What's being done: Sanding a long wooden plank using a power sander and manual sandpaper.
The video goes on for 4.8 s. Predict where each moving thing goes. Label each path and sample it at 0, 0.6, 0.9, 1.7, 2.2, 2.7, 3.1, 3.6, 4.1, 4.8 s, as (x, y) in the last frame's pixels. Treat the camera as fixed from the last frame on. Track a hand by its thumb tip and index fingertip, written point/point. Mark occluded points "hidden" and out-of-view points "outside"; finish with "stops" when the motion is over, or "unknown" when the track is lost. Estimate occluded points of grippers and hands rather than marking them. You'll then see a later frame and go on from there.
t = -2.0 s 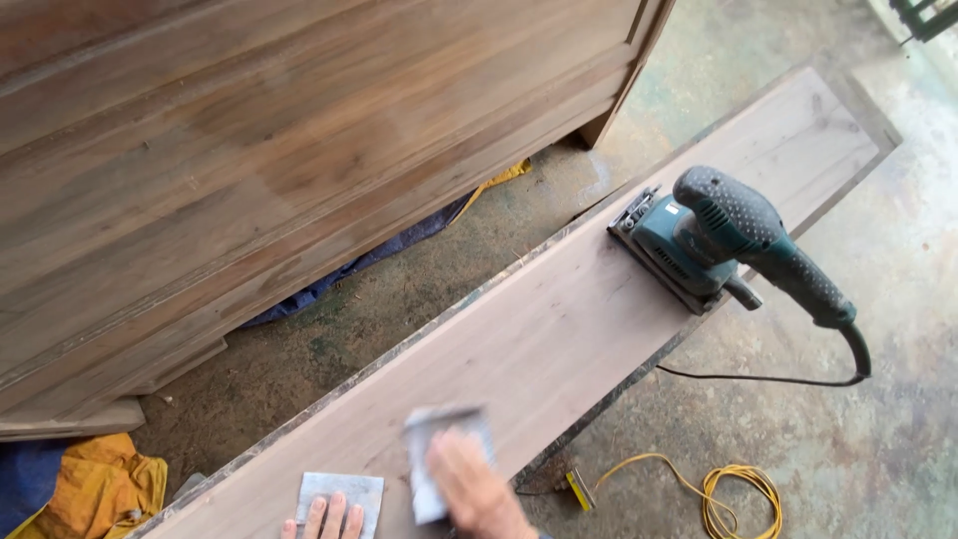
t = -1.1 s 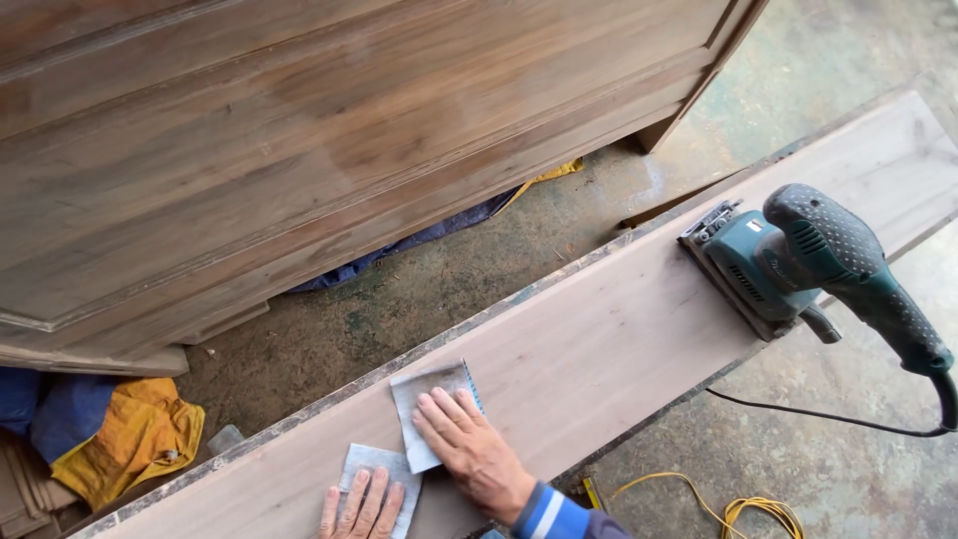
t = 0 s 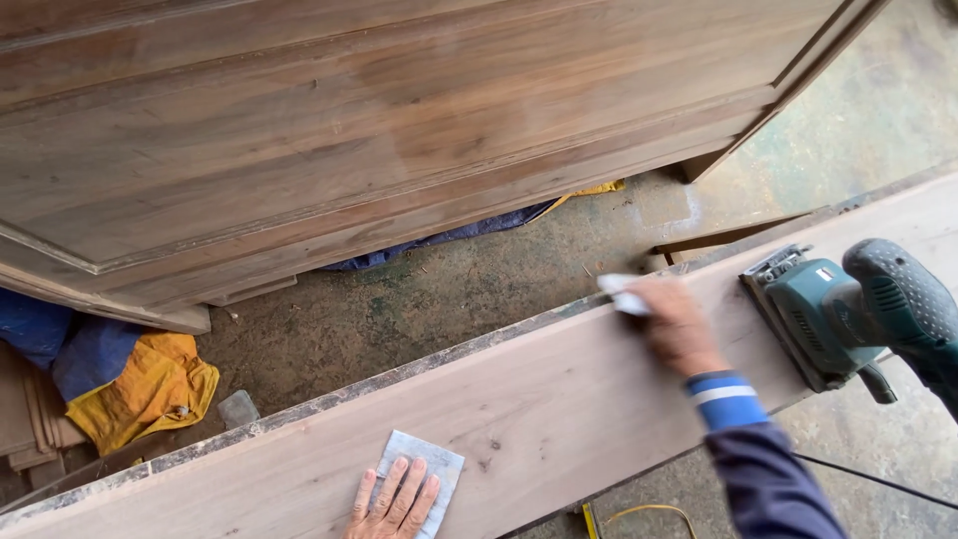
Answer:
flat gray sandpaper sheet: (416, 482) (425, 478) (422, 501) (294, 502) (299, 506) (287, 509) (286, 512) outside outside (293, 498)
folded blue-edged sandpaper sheet: (632, 295) (666, 290) (412, 398) (594, 325) (534, 331) (565, 316) (557, 349) (491, 466) outside (356, 414)
left hand: (424, 512)/(431, 475) (415, 519)/(442, 466) (422, 521)/(439, 471) outside/(309, 492) outside/(315, 497) outside/(304, 501) outside/(302, 505) outside/(384, 464) outside outside/(320, 489)
right hand: (644, 313)/(623, 293) (654, 319)/(634, 295) (456, 420)/(409, 393) (556, 352)/(560, 326) (521, 354)/(505, 333) (584, 327)/(566, 316) (582, 348)/(579, 325) (537, 466)/(514, 445) outside/(434, 511) (384, 424)/(356, 387)

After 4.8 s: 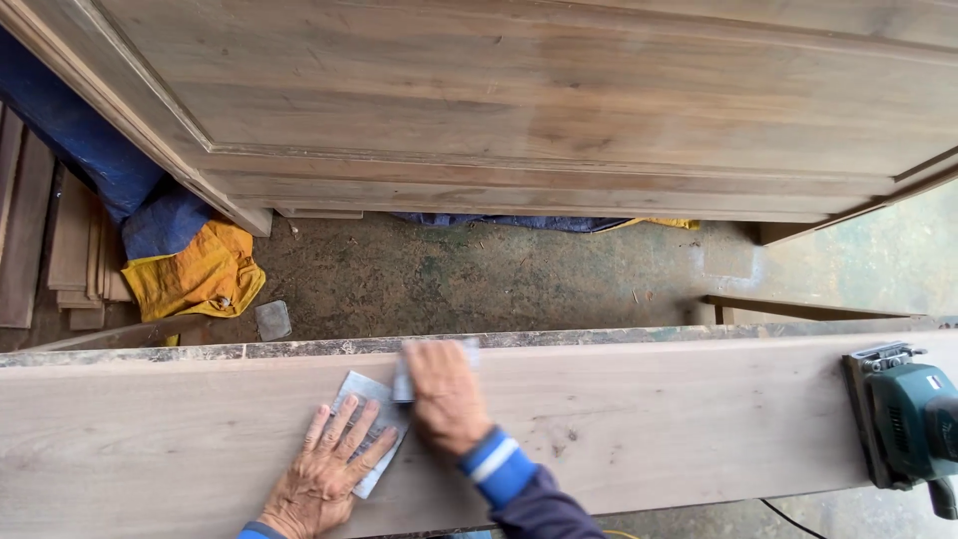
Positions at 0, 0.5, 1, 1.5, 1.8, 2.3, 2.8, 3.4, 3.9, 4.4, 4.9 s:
folded blue-edged sandpaper sheet: (434, 368) (598, 357) (784, 331) (775, 337) (617, 359) (458, 376) (510, 374) (456, 408) (537, 371) (603, 368) (739, 437)
left hand: (352, 470)/(393, 428) (364, 465)/(385, 433) (358, 466)/(368, 432) (359, 463)/(369, 432) (356, 471)/(377, 433) (352, 475)/(387, 429) (356, 469)/(392, 420) (358, 458)/(384, 420) stops
right hand: (458, 384)/(438, 343) (594, 377)/(575, 332) (735, 343)/(738, 312) (723, 346)/(733, 318) (629, 382)/(615, 335) (477, 394)/(451, 350) (512, 406)/(506, 354) (477, 425)/(456, 372) (533, 387)/(534, 347) (581, 385)/(589, 343) (692, 417)/(688, 411)

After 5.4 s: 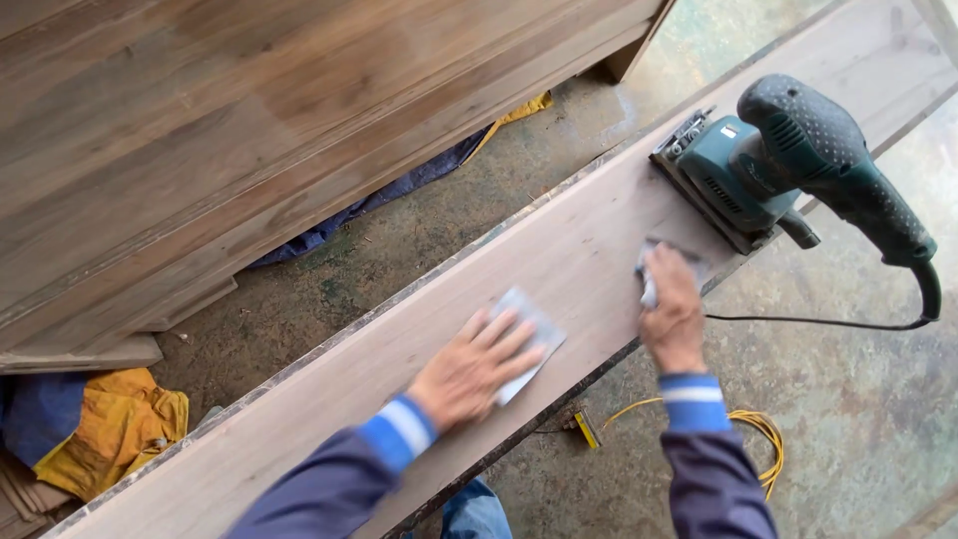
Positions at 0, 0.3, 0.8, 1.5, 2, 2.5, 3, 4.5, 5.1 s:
flat gray sandpaper sheet: (512, 343) (476, 393) (374, 468) (367, 462) (570, 322) (282, 524) (282, 536) (344, 509) (341, 506)
folded blue-edged sandpaper sheet: (669, 275) (599, 361) (591, 394) (563, 351) (685, 268) (656, 262) (588, 226) (589, 334) (454, 451)
left hand: (496, 398)/(540, 350) (455, 435)/(506, 391) (367, 514)/(401, 473) (373, 511)/(392, 477) (558, 371)/(599, 322) (293, 536)/(297, 532) outside outside/(372, 503) outside/(366, 508)
right hand: (645, 280)/(644, 259) (566, 362)/(575, 332) (554, 395)/(560, 370) (553, 353)/(537, 333) (656, 274)/(658, 248) (608, 279)/(607, 284) (579, 249)/(564, 208) (556, 338)/(570, 311) (442, 457)/(425, 428)

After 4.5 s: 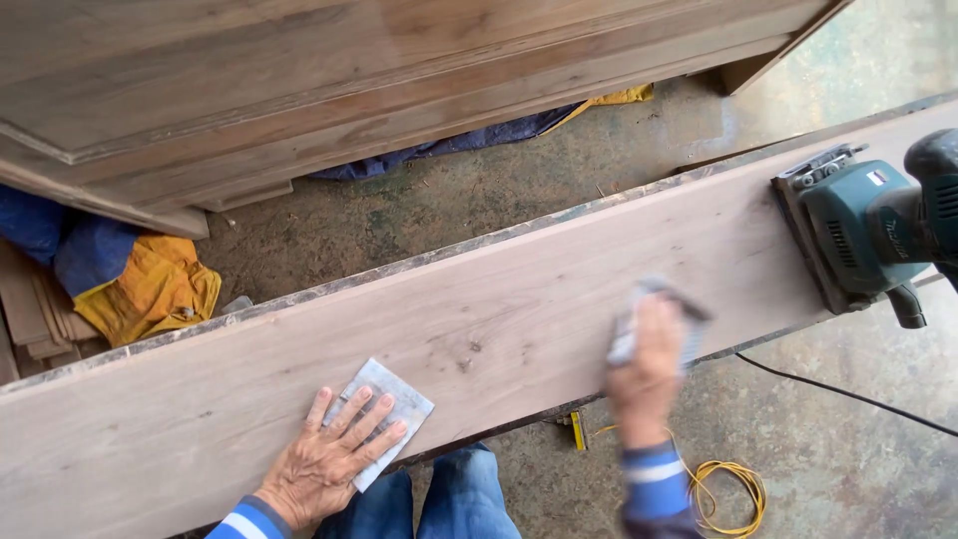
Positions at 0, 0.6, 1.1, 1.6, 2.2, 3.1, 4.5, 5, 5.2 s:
flat gray sandpaper sheet: (374, 421) (374, 417) (228, 442) (237, 443) (198, 455) (206, 456) (303, 424) (299, 414) (289, 409)
folded blue-edged sandpaper sheet: (657, 325) (491, 398) (420, 382) (399, 348) (305, 425) (406, 289) (484, 285) (430, 375) (619, 293)
left hand: (370, 458)/(402, 423) (368, 465)/(397, 426) (214, 491)/(246, 449) (221, 491)/(252, 447) (202, 502)/(221, 460) (190, 499)/(225, 461) (295, 475)/(319, 430) (294, 448)/(325, 421) (282, 449)/(314, 416)
right hand: (619, 320)/(644, 297) (476, 401)/(470, 368) (397, 384)/(399, 352) (395, 368)/(379, 319) (317, 426)/(278, 394) (398, 309)/(376, 276) (495, 311)/(454, 268) (464, 382)/(421, 338) (594, 299)/(601, 268)

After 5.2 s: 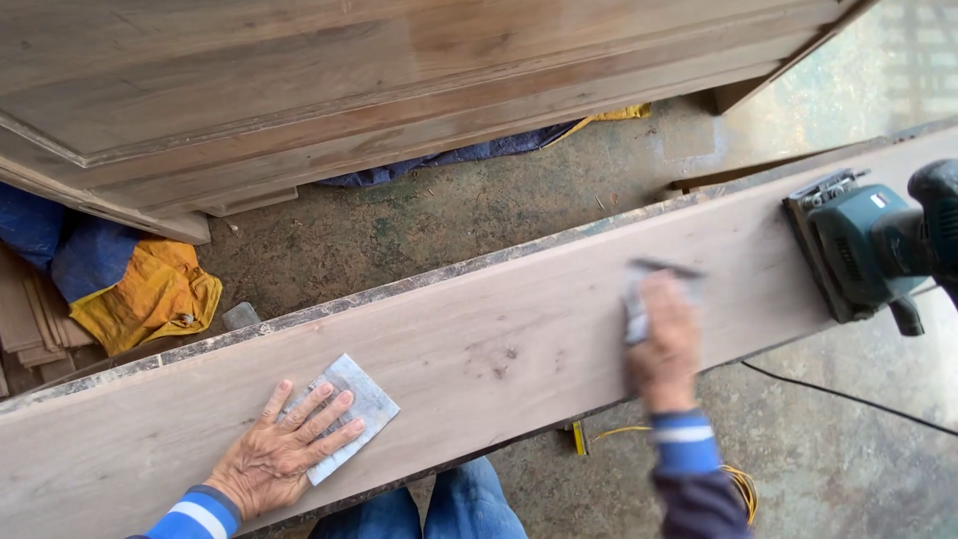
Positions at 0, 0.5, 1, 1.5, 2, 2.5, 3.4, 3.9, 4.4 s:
flat gray sandpaper sheet: (338, 416) (375, 408) (687, 319) (320, 427) (326, 432) (273, 366) (193, 452) (278, 329) (432, 255)
folded blue-edged sandpaper sheet: (662, 304) (484, 422) (767, 318) (627, 332) (677, 295) (435, 397) (259, 401) (354, 278) (520, 210)
teal power sander: (886, 244) (886, 244) (886, 244) (886, 244) (886, 244) (886, 244) (847, 238) (833, 235) (659, 293)
left hand: (330, 456)/(364, 423) (345, 452)/(390, 418) (658, 355)/(711, 330) (312, 470)/(335, 444) (312, 474)/(345, 442) (296, 421)/(291, 374) (206, 434)/(213, 406) (290, 305)/(309, 278) (449, 216)/(482, 222)
right hand: (636, 309)/(644, 279) (466, 436)/(473, 393) (751, 317)/(756, 295) (580, 337)/(585, 321) (634, 303)/(643, 279) (438, 424)/(424, 398) unknown

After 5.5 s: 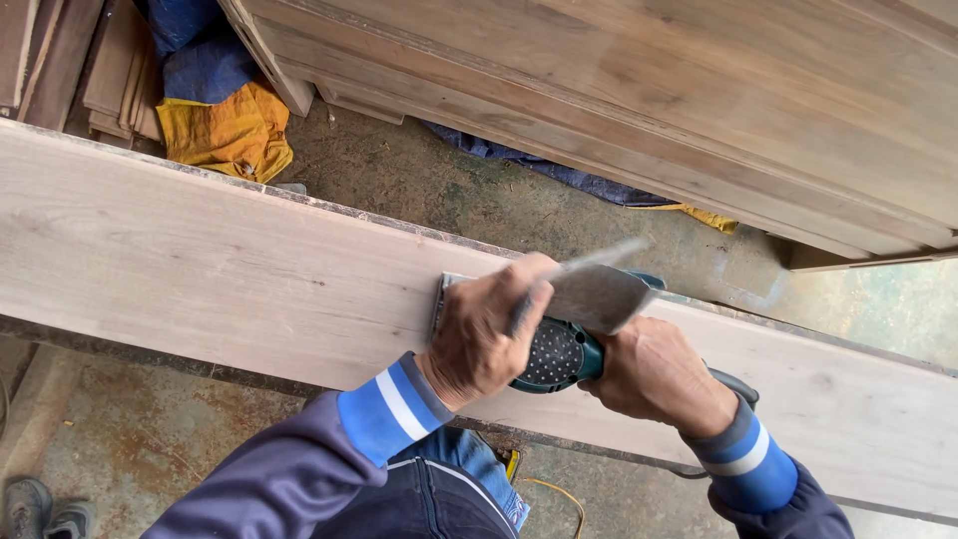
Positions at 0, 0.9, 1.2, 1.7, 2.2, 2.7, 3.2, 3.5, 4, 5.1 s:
flat gray sandpaper sheet: (576, 265) (788, 354) (671, 283) (328, 178) (239, 205) (642, 371) (862, 473) (755, 440) (411, 335) (517, 361)
folded blue-edged sandpaper sheet: (602, 296) (808, 381) (677, 305) (360, 187) (264, 234) (664, 386) (882, 502) (781, 467) (435, 352) (535, 382)
teal power sander: (536, 341) (617, 355) (482, 315) (95, 237) (55, 318) (488, 425) (692, 448) (602, 440) (226, 438) (342, 400)
left hand: (540, 282)/(541, 254) (773, 389)/(778, 352) (641, 322)/(639, 272) (325, 219)/(291, 150) (220, 240)/(192, 202) (603, 390)/(614, 350) (846, 495)/(854, 463) (734, 466)/(739, 431) (409, 367)/(367, 318) (505, 379)/(496, 353)
right hand: (589, 376)/(592, 348) (695, 404)/(711, 382) (633, 377)/(650, 347) (414, 305)/(417, 262) (370, 331)/(363, 302) (634, 419)/(647, 406) (898, 512)/(914, 487) (778, 472)/(796, 446) (471, 412)/(493, 379) (551, 430)/(573, 380)

